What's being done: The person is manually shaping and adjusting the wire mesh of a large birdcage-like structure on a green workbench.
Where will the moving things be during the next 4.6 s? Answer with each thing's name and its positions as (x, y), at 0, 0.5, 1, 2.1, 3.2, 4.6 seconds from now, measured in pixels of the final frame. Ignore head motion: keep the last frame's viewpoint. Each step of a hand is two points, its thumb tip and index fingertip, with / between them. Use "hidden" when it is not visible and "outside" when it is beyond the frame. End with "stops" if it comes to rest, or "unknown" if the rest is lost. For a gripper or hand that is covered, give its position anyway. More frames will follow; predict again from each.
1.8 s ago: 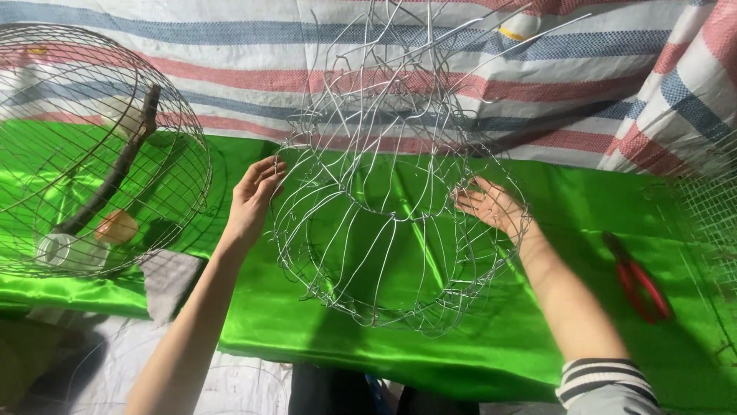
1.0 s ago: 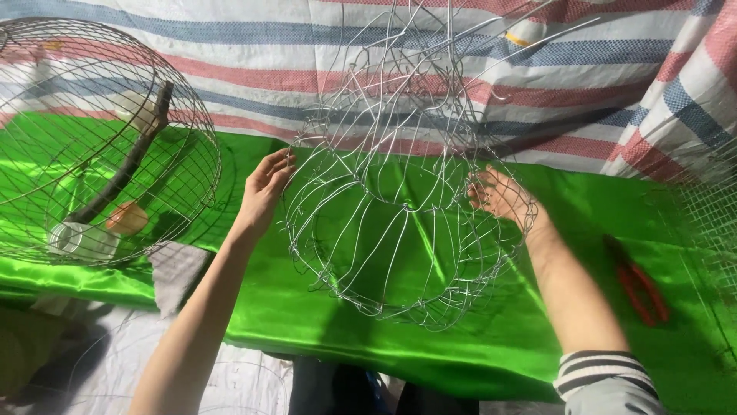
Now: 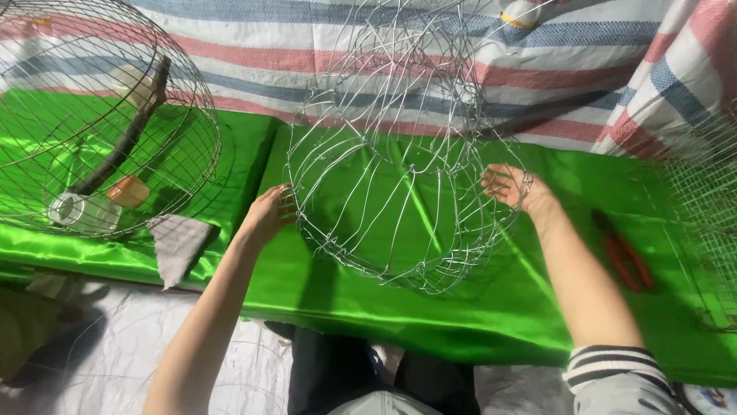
silver wire cage frame: (409, 146) (409, 148) (410, 146) (408, 146) (403, 162) (401, 158)
left hand: (285, 186)/(290, 184) (293, 195)/(306, 196) (292, 192)/(302, 194) (299, 181)/(306, 184) (294, 192)/(299, 204) (295, 190)/(298, 205)
right hand: (502, 161)/(491, 164) (496, 161)/(482, 163) (499, 161)/(481, 165) (498, 153)/(479, 157) (468, 182)/(454, 192) (465, 178)/(466, 191)

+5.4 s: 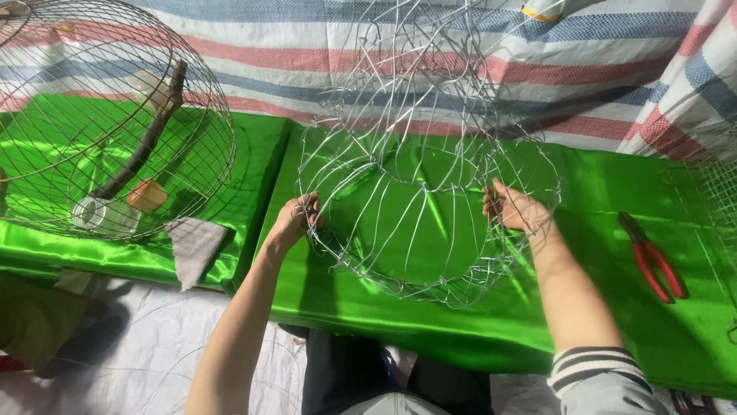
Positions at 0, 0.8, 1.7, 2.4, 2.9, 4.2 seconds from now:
silver wire cage frame: (426, 161) (422, 145) (419, 160) stops
left hand: (317, 193)/(320, 207) (306, 182)/(308, 196) (308, 196)/(310, 209) (312, 195)/(313, 207) (303, 185)/(312, 195) (309, 180)/(313, 183)

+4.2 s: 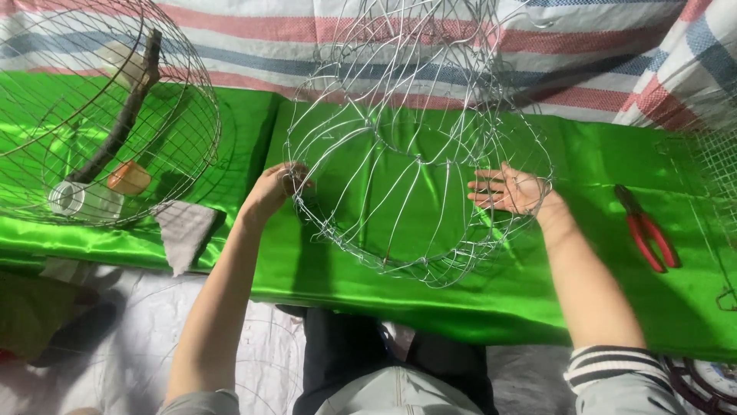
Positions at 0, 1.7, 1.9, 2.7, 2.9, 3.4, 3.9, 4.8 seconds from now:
right hand: (500, 159)/(474, 171) (492, 246)/(476, 246) (515, 240)/(501, 241) (528, 126)/(519, 109) (529, 125)/(519, 110) (590, 120)/(557, 123) (538, 137)/(496, 141) (514, 101)/(503, 58)

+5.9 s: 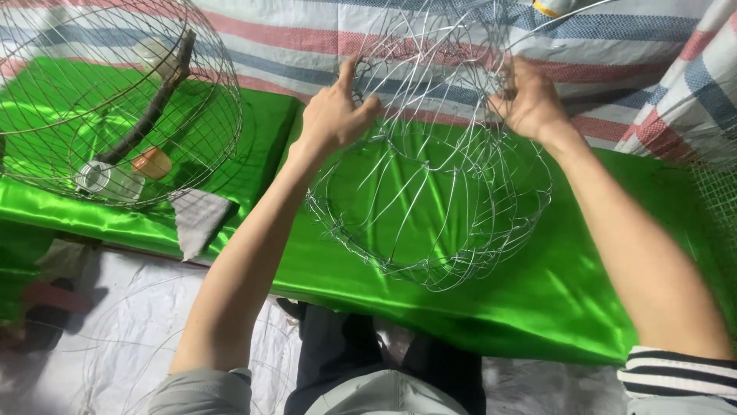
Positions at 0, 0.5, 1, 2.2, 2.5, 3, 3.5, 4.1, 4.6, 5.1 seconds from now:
silver wire cage frame: (431, 141) (434, 143) (438, 141) (430, 144) (429, 144) (405, 134) (429, 141) (408, 106) (407, 127) (409, 128)
left hand: (374, 93)/(355, 52) (378, 98)/(351, 57) (378, 99)/(361, 54) (373, 101)/(354, 56) (369, 100)/(355, 55) (327, 80)/(320, 40) (361, 82)/(360, 3) (354, 17)/outside (374, 39)/(393, 8) (384, 46)/(384, 3)
right hand: (491, 100)/(496, 84) (502, 83)/(505, 71) (497, 100)/(496, 80) (530, 149)/(505, 158) (525, 151)/(506, 156) (528, 143)/(505, 151) (524, 169)/(510, 158) (522, 184)/(508, 176) (497, 213)/(493, 200) (504, 216)/(498, 205)

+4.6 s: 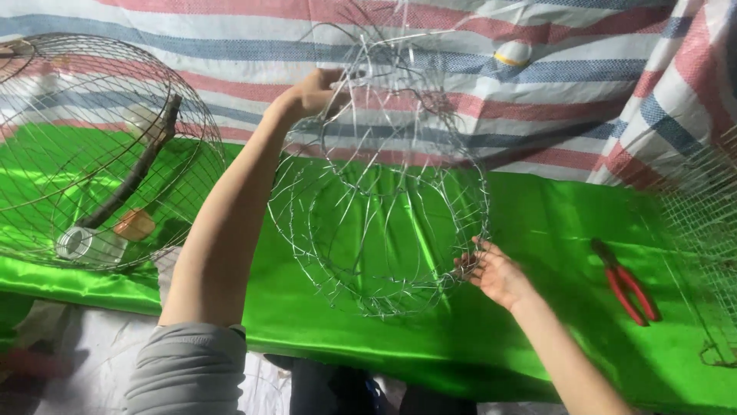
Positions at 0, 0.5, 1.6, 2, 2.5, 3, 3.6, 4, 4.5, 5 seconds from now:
left hand: (343, 100)/(360, 72) (352, 108)/(350, 69) (277, 128)/(273, 106) (256, 174)/(266, 171) (267, 184)/(275, 171) (289, 223)/(291, 209) (285, 212)/(288, 208) (285, 196)/(294, 194) (294, 186)/(300, 186) (298, 192)/(300, 191)
right hand: (478, 252)/(473, 239) (484, 255)/(479, 245) (524, 188)/(520, 185) (492, 151)/(486, 130) (477, 165)/(473, 143) (478, 152)/(471, 147) (482, 134)/(468, 136) (485, 159)/(480, 145) (482, 178)/(484, 171) (476, 210)/(481, 185)

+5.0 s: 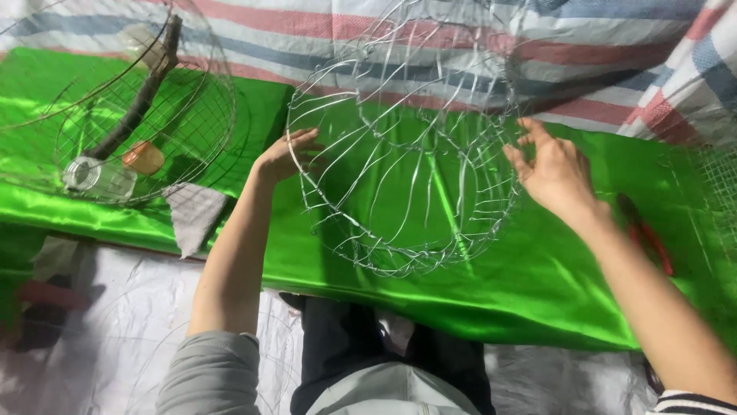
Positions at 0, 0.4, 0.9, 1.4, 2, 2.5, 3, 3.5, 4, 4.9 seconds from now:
silver wire cage frame: (410, 129) (424, 128) (419, 125) (419, 119) (425, 117) (413, 120) (414, 121) (414, 123) (411, 121) (407, 125)
left hand: (317, 129)/(318, 130) (288, 137)/(299, 142) (293, 208)/(282, 187) (301, 209)/(287, 188) (260, 147)/(283, 131) (259, 156)/(273, 128) (260, 143)/(275, 126) (282, 144)/(276, 127) (270, 152)/(283, 146) (257, 153)/(268, 150)
right hand: (515, 151)/(522, 125) (516, 165)/(526, 113) (578, 81)/(548, 83) (534, 81)/(508, 89) (547, 139)/(526, 134) (567, 91)/(529, 83) (536, 99)/(521, 93) (529, 106)/(530, 93) (549, 127)/(521, 133) (535, 163)/(521, 165)

